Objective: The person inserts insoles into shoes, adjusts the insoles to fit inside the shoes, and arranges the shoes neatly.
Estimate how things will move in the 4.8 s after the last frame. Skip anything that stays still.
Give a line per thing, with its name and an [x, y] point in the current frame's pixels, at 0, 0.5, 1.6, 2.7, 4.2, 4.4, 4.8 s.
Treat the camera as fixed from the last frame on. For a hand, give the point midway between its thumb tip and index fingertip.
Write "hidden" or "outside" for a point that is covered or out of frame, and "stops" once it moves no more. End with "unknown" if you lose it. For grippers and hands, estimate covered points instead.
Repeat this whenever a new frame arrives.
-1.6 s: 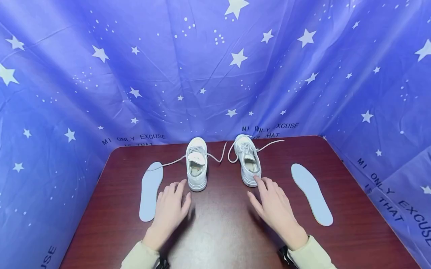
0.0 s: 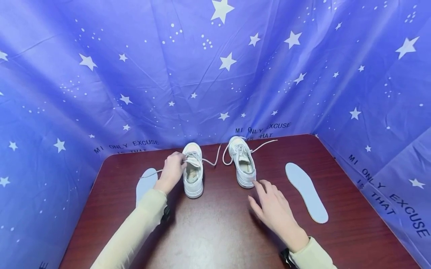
white sneaker: [193, 170] [200, 187] [222, 214] [223, 213] [219, 211] stops
left hand: [191, 162] [197, 179] [221, 213] [222, 229] [217, 233] stops
right hand: [257, 190] [260, 191] [262, 194] [260, 194] [232, 206] [230, 202] [228, 190]

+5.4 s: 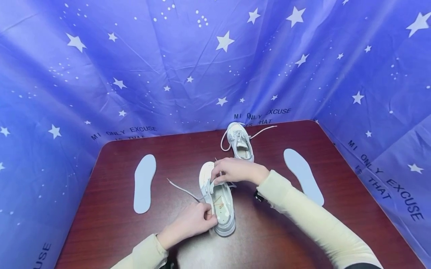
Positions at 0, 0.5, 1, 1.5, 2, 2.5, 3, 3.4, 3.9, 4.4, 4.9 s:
left hand: [215, 220] [216, 219] [216, 220] [215, 220] [216, 220] [216, 219] [216, 218] [217, 218] [216, 218] [216, 217] [205, 212]
right hand: [219, 182] [219, 173] [217, 182] [221, 177] [223, 177] [226, 177] [225, 175] [224, 174] [223, 175] [225, 178] [234, 174]

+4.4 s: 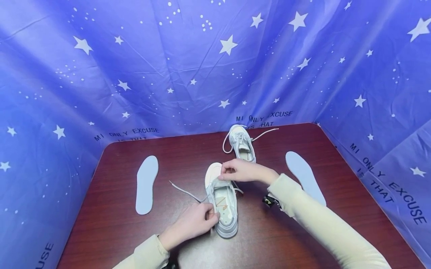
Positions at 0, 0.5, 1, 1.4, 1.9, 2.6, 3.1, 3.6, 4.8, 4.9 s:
light blue insole: [145, 185] [145, 185] [145, 185] [145, 184] [146, 185] [145, 186] [148, 187] [158, 193] [187, 215] [188, 215]
left hand: [219, 218] [208, 213] [170, 190] [147, 180] [147, 178] [149, 178] [144, 177] [154, 184] [180, 206] [180, 207]
right hand: [228, 179] [236, 175] [242, 176] [244, 177] [246, 178] [247, 180] [246, 180] [247, 180] [248, 184] [248, 184]

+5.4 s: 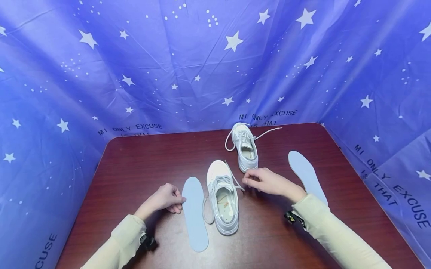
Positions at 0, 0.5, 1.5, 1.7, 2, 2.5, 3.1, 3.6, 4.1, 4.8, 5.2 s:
light blue insole: [195, 214] [195, 214] [195, 215] [193, 215] [193, 215] [191, 214] [192, 213] [201, 200] [210, 188] [218, 184] [221, 186]
left hand: [187, 204] [188, 197] [191, 198] [190, 198] [188, 197] [187, 195] [187, 194] [188, 186] [194, 178] [204, 184] [201, 184]
right hand: [251, 184] [250, 186] [250, 186] [250, 186] [250, 186] [249, 187] [248, 185] [243, 181] [237, 186] [234, 195] [236, 190]

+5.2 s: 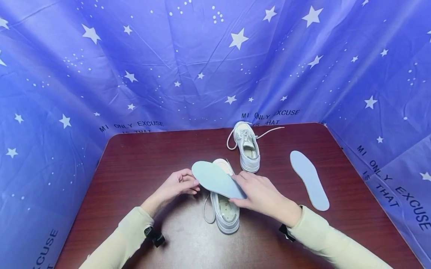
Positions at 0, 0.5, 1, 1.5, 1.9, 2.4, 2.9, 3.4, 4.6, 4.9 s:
white sneaker: [225, 200] [225, 200] [225, 200] [225, 200] [225, 200] [225, 200] [224, 194] [224, 195] [221, 192] [221, 192]
light blue insole: [224, 185] [225, 187] [227, 189] [227, 188] [228, 184] [244, 174] [248, 172] [251, 171] [249, 182] [250, 189]
left hand: [203, 183] [203, 178] [205, 180] [208, 180] [210, 178] [222, 188] [227, 189] [226, 183] [215, 179] [216, 178]
right hand: [238, 189] [240, 191] [241, 193] [237, 192] [241, 190] [257, 181] [261, 181] [264, 180] [264, 187] [265, 196]

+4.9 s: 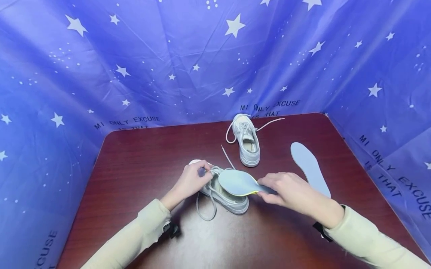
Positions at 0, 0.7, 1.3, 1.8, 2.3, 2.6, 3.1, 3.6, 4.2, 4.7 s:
light blue insole: [250, 185] [248, 190] [244, 189] [239, 187] [232, 185] [229, 185] [235, 189] [232, 187] [229, 186] [225, 185]
right hand: [265, 192] [264, 197] [259, 196] [254, 192] [246, 191] [242, 192] [249, 198] [248, 191] [243, 190] [238, 189]

